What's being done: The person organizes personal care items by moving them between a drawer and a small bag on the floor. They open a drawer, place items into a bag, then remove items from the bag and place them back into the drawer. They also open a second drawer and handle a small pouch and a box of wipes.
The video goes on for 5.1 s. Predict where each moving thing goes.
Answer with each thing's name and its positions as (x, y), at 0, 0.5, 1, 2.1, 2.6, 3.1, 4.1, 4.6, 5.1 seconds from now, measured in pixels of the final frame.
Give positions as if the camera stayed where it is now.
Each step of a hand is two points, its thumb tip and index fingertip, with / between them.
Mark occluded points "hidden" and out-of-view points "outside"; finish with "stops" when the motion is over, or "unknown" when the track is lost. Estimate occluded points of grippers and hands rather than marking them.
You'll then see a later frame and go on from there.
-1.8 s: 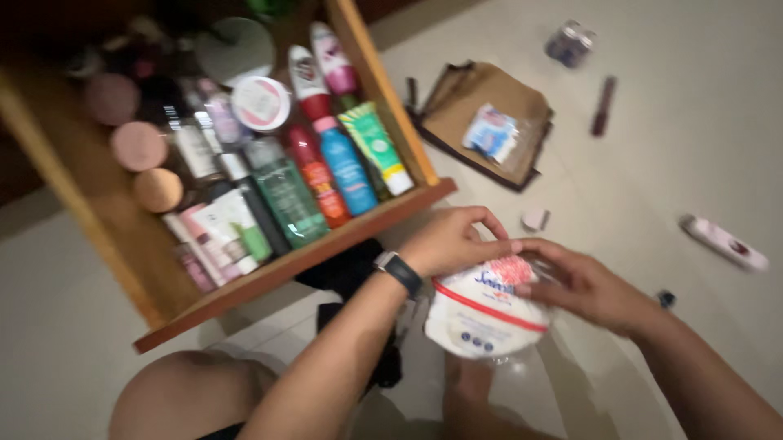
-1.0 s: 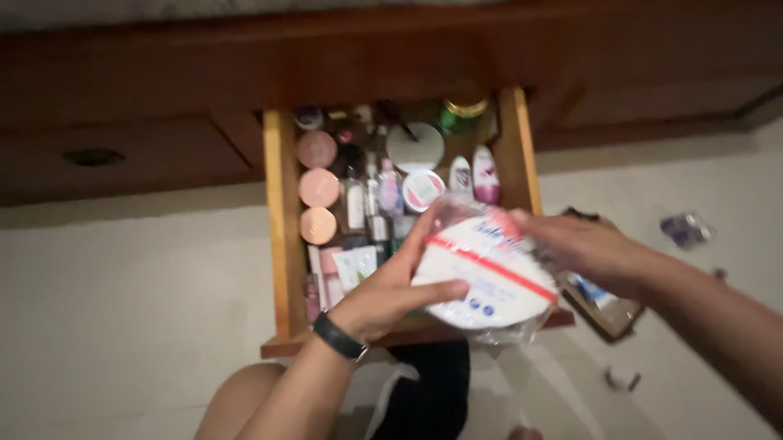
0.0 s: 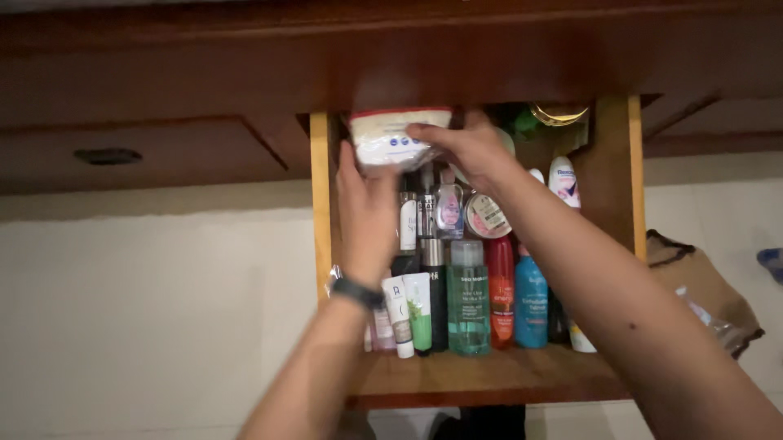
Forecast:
white cotton pad pack with red stripe: (398, 138) (371, 126) (376, 129) stops
blue and clear cotton swab bag: (707, 320) (707, 320) (707, 320) (707, 320) (723, 279) outside (619, 304) (479, 144) (472, 119)
left hand: (389, 161)/(344, 136) (356, 182)/(354, 129) (355, 167)/(356, 136) (718, 382)/(763, 361) (700, 386)/(727, 377) outside (571, 246)/(570, 242) (443, 105)/(422, 105) (448, 162)/(465, 122)
right hand: (413, 128)/(429, 107) (374, 115)/(397, 102) (428, 124)/(427, 104) outside/(777, 341) (701, 289)/(698, 294) outside (637, 302)/(638, 288) (489, 148)/(495, 147) (484, 148)/(492, 118)

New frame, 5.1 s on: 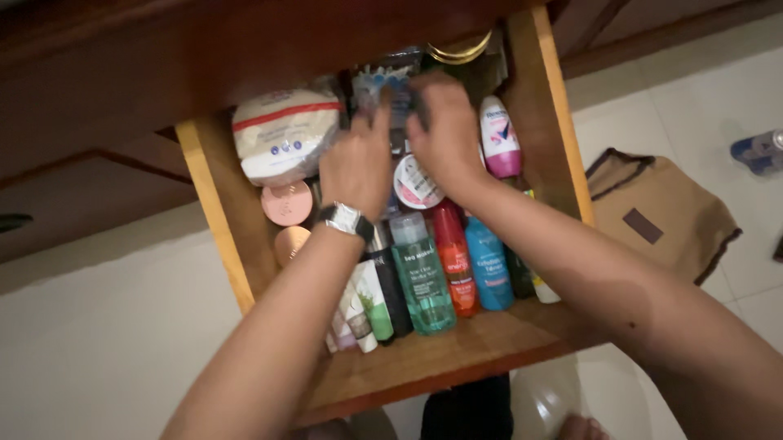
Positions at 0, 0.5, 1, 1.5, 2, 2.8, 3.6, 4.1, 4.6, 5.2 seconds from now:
blue and clear cotton swab bag: (385, 88) (386, 80) (478, 99) stops
tan zip pouch with dark trim: (658, 218) (658, 218) (658, 218) (658, 218) (658, 218) (737, 211) outside (775, 276) (754, 298) (748, 294)
pair of blue batteries: (759, 152) (759, 152) (759, 152) (759, 152) (759, 152) outside outside outside stops
small pink trimmer head: hidden hidden (750, 306) outside outside stops
small green and white wrapper: hidden hidden hidden hidden hidden hidden (751, 283) (728, 303) (709, 319) outside
left hand: (374, 141)/(383, 91) (392, 118)/(383, 82) (724, 331)/(766, 307) (686, 348)/(704, 333) (678, 342)/(706, 333) (704, 246)/(713, 238) (722, 221)/(742, 204) (704, 270)/(715, 249) (689, 277)/(692, 254) (689, 285)/(693, 228)
right hand: (413, 116)/(413, 80) (574, 124)/(567, 97) (682, 307)/(694, 273) (711, 298)/(711, 278) (765, 168)/outside outside outside (700, 321)/(697, 303) (737, 338)/(721, 315) outside

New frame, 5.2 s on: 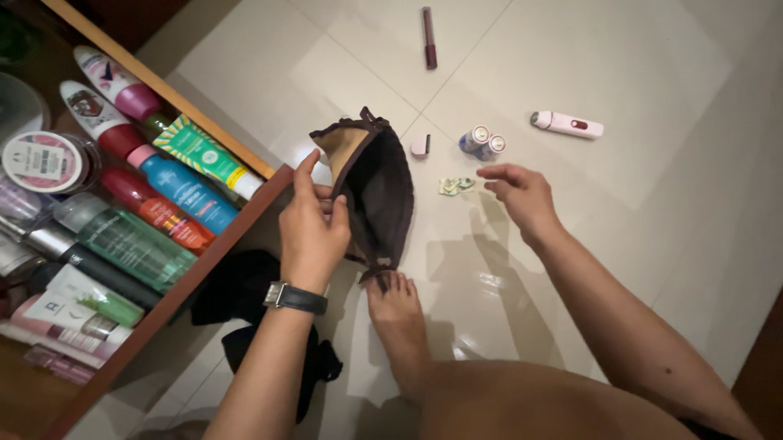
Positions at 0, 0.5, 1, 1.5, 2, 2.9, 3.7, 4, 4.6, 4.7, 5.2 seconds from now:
tan zip pouch with dark trim: (367, 186) (365, 203) (363, 168) (340, 155) (322, 152) (325, 167) (424, 199) (386, 249) (375, 225) (372, 233) (367, 239)
left hand: (339, 198)/(312, 152) (355, 195)/(312, 160) (413, 236)/(407, 221) (391, 208)/(384, 196) (387, 199)/(381, 182) (418, 216)/(408, 204) (335, 176)/(318, 169) (331, 201)/(311, 197) (373, 244)/(368, 203) (369, 254)/(361, 213) (362, 264)/(354, 222)
right hand: (489, 186)/(477, 175) (401, 176)/(391, 163) (399, 158)/(392, 143) (447, 197)/(436, 181) (440, 194)/(426, 170) (457, 210)/(449, 212) (551, 220)/(549, 223) (506, 217)/(503, 218) (409, 240)/(412, 203) (392, 246)/(395, 205) (395, 257)/(396, 214)

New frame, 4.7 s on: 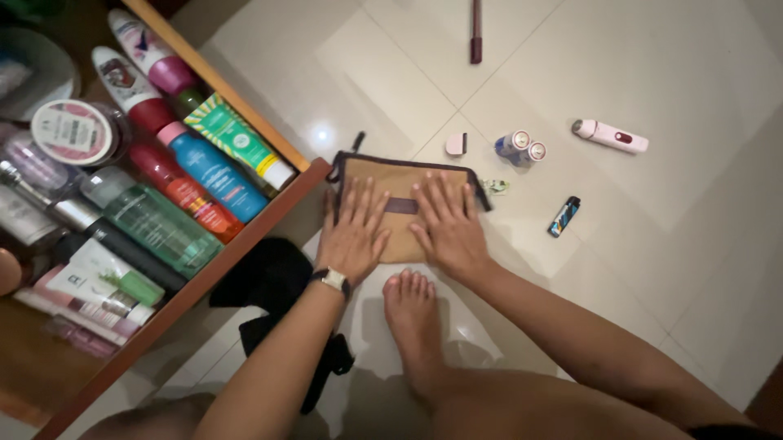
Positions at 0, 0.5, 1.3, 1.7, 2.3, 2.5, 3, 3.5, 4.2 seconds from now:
tan zip pouch with dark trim: (403, 208) (399, 215) (390, 194) (391, 198) (390, 199) (378, 195) (385, 194) (378, 191) (382, 188)
left hand: (391, 231)/(387, 189) (384, 239)/(379, 197) (348, 220)/(340, 208) (347, 203)/(335, 190) (410, 259)/(401, 214) (396, 252)/(396, 217) (387, 247)/(380, 221) (371, 210)/(358, 208) (387, 240)/(372, 218)
right hand: (414, 226)/(422, 184) (416, 236)/(421, 194) (438, 211)/(439, 200) (429, 195)/(437, 192) (433, 215)/(451, 212) (422, 225)/(427, 232) (412, 250)/(405, 221) (393, 201)/(402, 220) (394, 211)/(392, 204)

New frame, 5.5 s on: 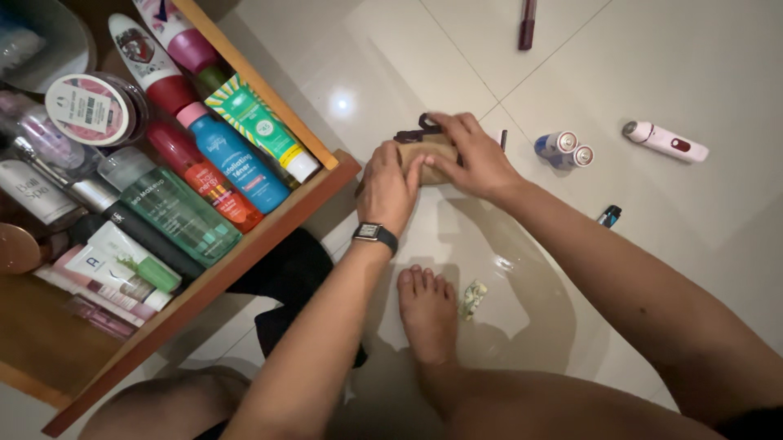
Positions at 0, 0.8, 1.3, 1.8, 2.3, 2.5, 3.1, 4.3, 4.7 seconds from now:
blue and clear cotton swab bag: (17, 43) (17, 43) (17, 43) outside outside hidden hidden outside outside
tan zip pouch with dark trim: (431, 155) (470, 176) (284, 241) outside (66, 18) (39, 17) outside hidden hidden
left hand: (419, 159)/(397, 150) (463, 169)/(441, 136) (223, 211)/(204, 185) (2, 41)/(2, 18) (26, 41)/outside outside outside outside outside
right hand: (428, 161)/(432, 121) (483, 139)/(479, 133) (300, 196)/(304, 177) outside (94, 32)/(113, 1) (68, 34)/outside (32, 26)/outside (22, 6)/outside (118, 110)/(66, 86)

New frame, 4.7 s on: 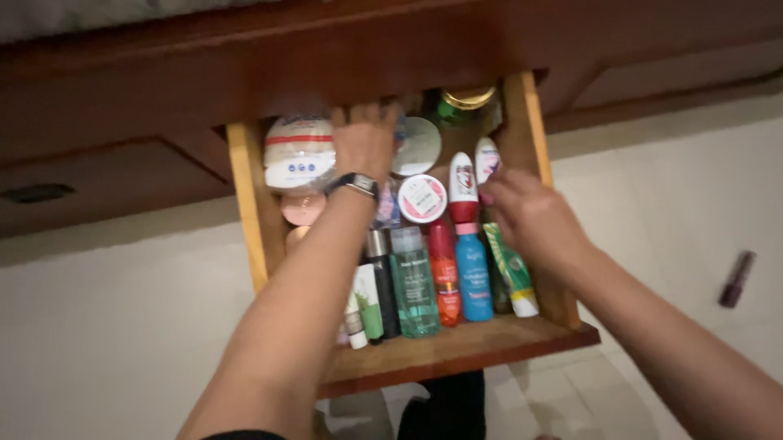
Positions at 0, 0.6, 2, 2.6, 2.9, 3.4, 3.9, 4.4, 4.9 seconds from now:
small green and white wrapper: outside outside (773, 390) (776, 356) (776, 356) (776, 356) hidden hidden hidden
blue and black lighter: outside outside outside outside outside (552, 201) (464, 142) (451, 142) (465, 127)
left hand: (393, 141)/(391, 103) (542, 254)/(543, 215) (621, 428)/(634, 411) (625, 438)/(651, 404) (663, 421)/(691, 383) (466, 265)/(463, 238) (413, 235)/(412, 208) (416, 235)/(418, 213) (433, 249)/(440, 229)
right hand: (493, 205)/(482, 187) (653, 256)/(641, 241) outside (743, 417)/(765, 433) outside (551, 216)/(564, 189) (483, 131)/(486, 138) (465, 150)/(456, 133) (490, 193)/(491, 180)

